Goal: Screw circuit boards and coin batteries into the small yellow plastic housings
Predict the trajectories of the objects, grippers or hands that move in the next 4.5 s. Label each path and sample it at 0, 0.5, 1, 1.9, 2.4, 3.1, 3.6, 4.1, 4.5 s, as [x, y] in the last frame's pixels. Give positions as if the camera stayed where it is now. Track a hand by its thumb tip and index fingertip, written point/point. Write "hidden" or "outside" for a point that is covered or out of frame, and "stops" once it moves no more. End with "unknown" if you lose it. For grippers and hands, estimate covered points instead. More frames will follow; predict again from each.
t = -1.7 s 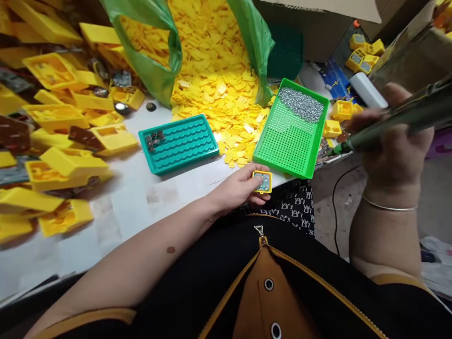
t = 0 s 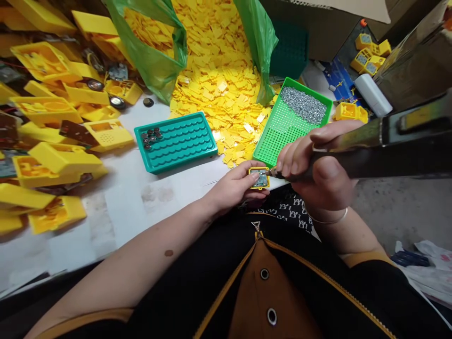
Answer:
small yellow plastic housing with circuit board: [259, 178] [260, 179] [261, 181] [230, 200] [181, 200] [166, 203] [138, 191] [151, 189] [154, 187]
grey electric screwdriver: [381, 151] [386, 146] [392, 141] [408, 228] [399, 196] stops
left hand: [265, 175]/[265, 169] [265, 176]/[268, 169] [265, 176]/[269, 172] [225, 199]/[239, 192] [190, 214]/[192, 201] [170, 219]/[175, 194] [123, 196]/[147, 171] [147, 191]/[156, 170] [141, 187]/[156, 168]

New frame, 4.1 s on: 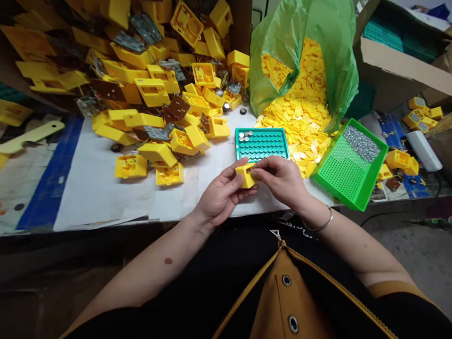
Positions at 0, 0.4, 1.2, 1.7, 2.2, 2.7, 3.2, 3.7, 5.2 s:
small yellow plastic housing with circuit board: [246, 175] [245, 174] [233, 168] [228, 172] [256, 178] [258, 184] [251, 173] [254, 177] [264, 181]
silver coin battery: hidden [259, 177] [247, 182] [254, 179] [261, 175] hidden hidden hidden hidden
left hand: [249, 176]/[249, 162] [243, 171]/[247, 161] [235, 178]/[238, 163] [227, 173]/[226, 158] [257, 178]/[257, 164] [254, 180]/[260, 168] [245, 168]/[251, 161] [255, 178]/[254, 165] [261, 171]/[270, 177]
right hand: [254, 171]/[253, 172] [255, 171]/[254, 172] [272, 182]/[269, 183] [249, 182]/[248, 187] [260, 178]/[260, 177] [258, 177]/[268, 161] [257, 133]/[256, 138] [256, 176]/[260, 180] [301, 167]/[299, 164]

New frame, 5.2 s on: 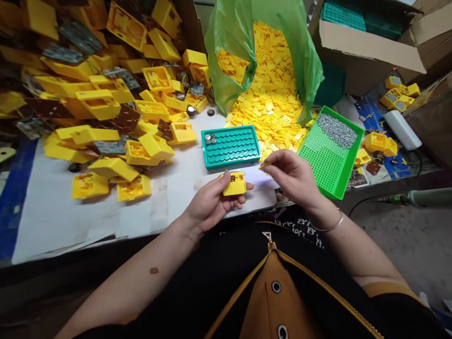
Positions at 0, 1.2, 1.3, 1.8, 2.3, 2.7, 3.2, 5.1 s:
small yellow plastic housing with circuit board: [234, 183] [241, 182] [239, 183] [240, 188] [272, 191] [289, 184] stops
grey electric screwdriver: [429, 198] [429, 198] [429, 198] [437, 160] [443, 134] [447, 117] [418, 124] [409, 193]
flat yellow battery cover: [263, 166] [245, 178] [241, 178] [241, 185] [275, 187] [292, 181] stops
left hand: [229, 173]/[241, 178] [252, 190]/[248, 174] [251, 194]/[247, 175] [251, 191]/[249, 183] [280, 184]/[277, 186] [299, 178]/[293, 184] [301, 175]/[293, 182] [293, 169]/[294, 179]
right hand: [266, 164]/[264, 161] [242, 186]/[244, 176] [243, 186]/[245, 169] [249, 192]/[249, 172] unknown

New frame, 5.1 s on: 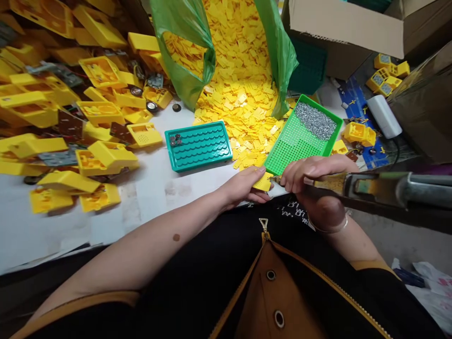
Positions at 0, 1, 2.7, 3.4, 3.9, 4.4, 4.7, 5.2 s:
small yellow plastic housing with circuit board: [263, 182] [258, 186] [262, 192] hidden hidden hidden hidden hidden
grey electric screwdriver: [378, 188] [387, 182] [389, 180] [371, 178] [372, 195] stops
small yellow plastic housing: [113, 155] [113, 155] [113, 155] [113, 155] [120, 159] [137, 170] [183, 192] [183, 194]
small grey and brown circuit board: hidden hidden hidden hidden hidden hidden [216, 191] [200, 197]
left hand: [267, 168]/[269, 177] [276, 193]/[270, 193] [265, 177]/[266, 177] [116, 196]/[107, 181] unknown
right hand: [320, 205]/[305, 175] [406, 206]/[356, 184] [344, 230]/[302, 188] [393, 218]/[365, 193] unknown

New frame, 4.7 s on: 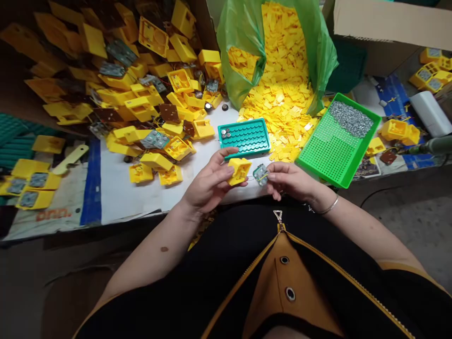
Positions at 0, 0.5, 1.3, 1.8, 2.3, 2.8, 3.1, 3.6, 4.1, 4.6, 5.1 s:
small yellow plastic housing: [239, 170] [235, 174] [260, 173] [266, 168] [264, 174] stops
small grey and brown circuit board: [261, 174] [249, 177] [273, 167] [276, 168] [280, 169] [273, 168] [271, 164] [270, 166] [268, 181] [261, 187] [266, 174]
left hand: [238, 168]/[235, 154] [238, 180]/[231, 160] [268, 185]/[258, 164] [276, 182]/[267, 161] [276, 182]/[263, 167] [272, 176]/[265, 169] [275, 176]/[272, 173] [279, 178]/[273, 176] [265, 183]/[263, 168] [267, 175]/[264, 164] [263, 183]/[268, 164]
right hand: [264, 176]/[265, 179] [273, 175]/[269, 171] [273, 172]/[271, 170] [270, 173]/[272, 176] [283, 169]/[280, 163] [278, 173]/[270, 163] [273, 166]/[268, 171] [274, 167]/[268, 167] [275, 185]/[264, 183] [271, 191]/[260, 186] [272, 178]/[264, 172]

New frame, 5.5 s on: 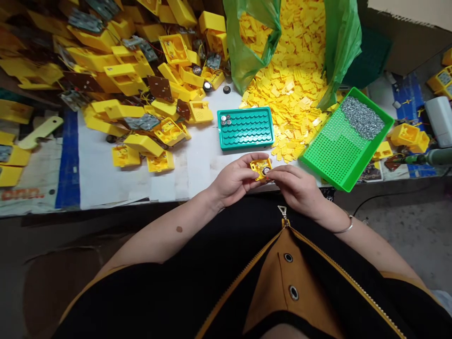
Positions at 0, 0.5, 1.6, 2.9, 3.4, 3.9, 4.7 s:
grey electric screwdriver: [436, 158] [436, 158] [436, 158] [436, 158] [436, 158] outside outside
small yellow plastic housing: [261, 169] [261, 171] [263, 171] [259, 172] [257, 171] [296, 177] [299, 173]
small grey and brown circuit board: [266, 179] [264, 179] hidden [260, 171] [257, 172] [296, 177] [299, 173]
left hand: [262, 176]/[266, 158] [264, 184]/[268, 161] [268, 192]/[276, 160] [261, 174]/[265, 161] [258, 169]/[264, 162] [299, 174]/[303, 169] [306, 169]/[303, 168]
right hand: [278, 182]/[264, 177] [276, 182]/[261, 172] [275, 178]/[263, 174] [267, 176]/[261, 161] [265, 180]/[261, 163] outside [403, 113]/[397, 101]

